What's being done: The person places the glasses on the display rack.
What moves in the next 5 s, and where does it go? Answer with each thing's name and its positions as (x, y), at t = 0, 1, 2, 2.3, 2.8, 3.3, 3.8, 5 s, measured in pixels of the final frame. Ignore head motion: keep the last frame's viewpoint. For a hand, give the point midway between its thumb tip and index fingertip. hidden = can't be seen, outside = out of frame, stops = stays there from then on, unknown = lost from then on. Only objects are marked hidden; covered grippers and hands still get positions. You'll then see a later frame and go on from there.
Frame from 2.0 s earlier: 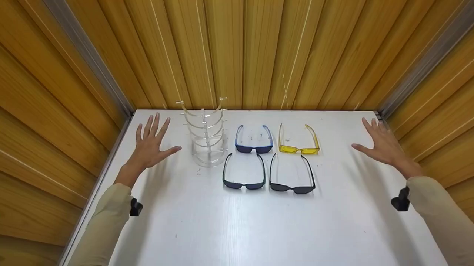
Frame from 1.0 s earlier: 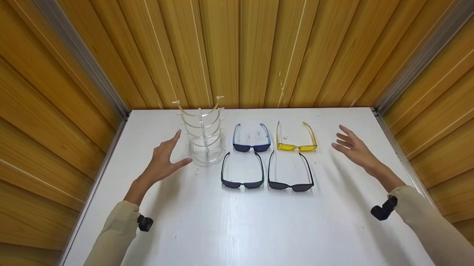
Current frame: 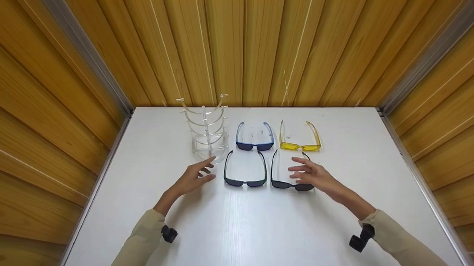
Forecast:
dark sunglasses with green-trimmed arms: (245, 182) (245, 182) (243, 182) (241, 184) (238, 187) (237, 184) (237, 181) (227, 176)
left hand: (219, 169) (230, 174) (228, 171) (226, 173) (222, 174) (220, 172) (219, 169) (206, 167)
right hand: (297, 169) (270, 190) (267, 186) (266, 186) (266, 188) (266, 179) (265, 172) (252, 165)

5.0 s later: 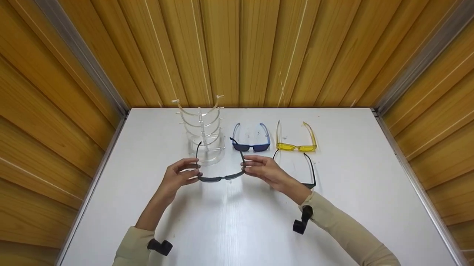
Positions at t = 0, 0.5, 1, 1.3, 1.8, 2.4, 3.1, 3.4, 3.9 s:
dark sunglasses with green-trimmed arms: (223, 177) (215, 173) (211, 163) (209, 159) (206, 152) (205, 149) stops
left hand: (202, 168) (195, 165) (191, 158) (189, 153) (188, 147) (188, 144) (187, 144) (182, 146) (184, 151)
right hand: (249, 166) (240, 162) (235, 155) (232, 150) (229, 144) (227, 144) (228, 144) (232, 144) (243, 144)

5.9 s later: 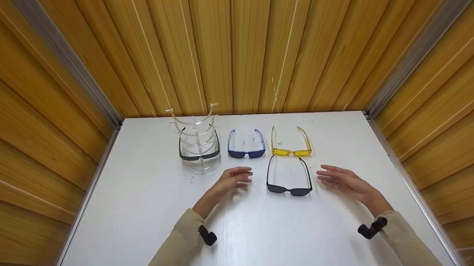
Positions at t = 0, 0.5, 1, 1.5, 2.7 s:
black sunglasses: (288, 190) (288, 190) (288, 190) (289, 192) (279, 192)
left hand: (253, 175) (267, 175) (271, 175) (273, 177) (260, 177)
right hand: (328, 172) (318, 179) (314, 181) (315, 183) (303, 181)

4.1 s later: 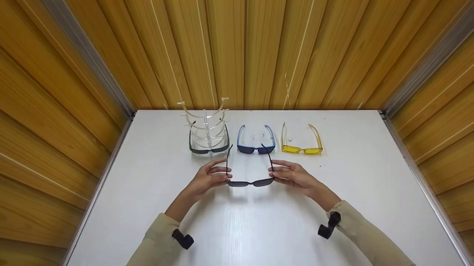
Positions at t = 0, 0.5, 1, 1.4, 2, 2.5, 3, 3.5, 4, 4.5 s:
black sunglasses: (250, 183) (244, 183) (239, 182) (235, 182) (231, 182) (224, 181) (219, 172) (212, 158) (210, 150) (208, 143)
left hand: (231, 171) (224, 172) (219, 172) (216, 173) (210, 174) (203, 173) (196, 165) (191, 153) (190, 145) (187, 138)
right hand: (276, 170) (270, 169) (265, 168) (261, 168) (255, 167) (250, 166) (245, 159) (238, 147) (235, 139) (232, 135)

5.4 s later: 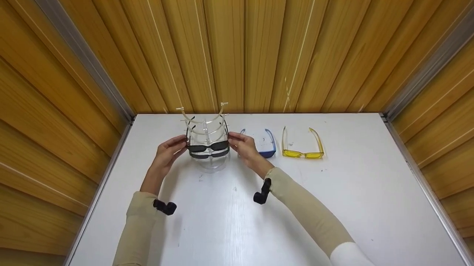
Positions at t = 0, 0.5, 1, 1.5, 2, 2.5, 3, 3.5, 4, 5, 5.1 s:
blue sunglasses: (263, 153) (263, 153) (263, 153) (263, 153) (263, 153) (263, 153) (263, 153) (255, 156) (254, 167) (251, 180) (252, 181)
left hand: (190, 142) (185, 142) (182, 153) (196, 168) (215, 174) (235, 169) (245, 161) (244, 162) (242, 176) (241, 169) (241, 169)
right hand: (233, 139) (234, 140) (240, 146) (257, 162) (273, 171) (283, 168) (279, 159) (281, 158) (284, 175) (282, 171) (281, 172)

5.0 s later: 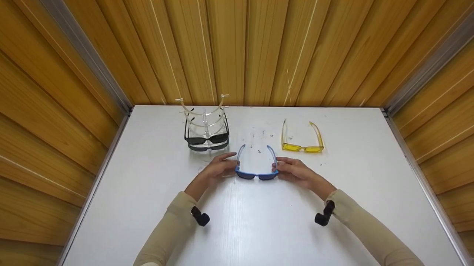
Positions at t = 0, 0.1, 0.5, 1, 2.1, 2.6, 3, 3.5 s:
blue sunglasses: (256, 175) (257, 176) (259, 178) (261, 178) (256, 173) (248, 174) (236, 172) (223, 170)
left hand: (240, 162) (241, 163) (242, 164) (244, 160) (235, 152) (223, 153) (213, 153) (200, 153)
right hand: (281, 165) (280, 166) (282, 167) (288, 163) (283, 155) (274, 152) (263, 150) (251, 148)

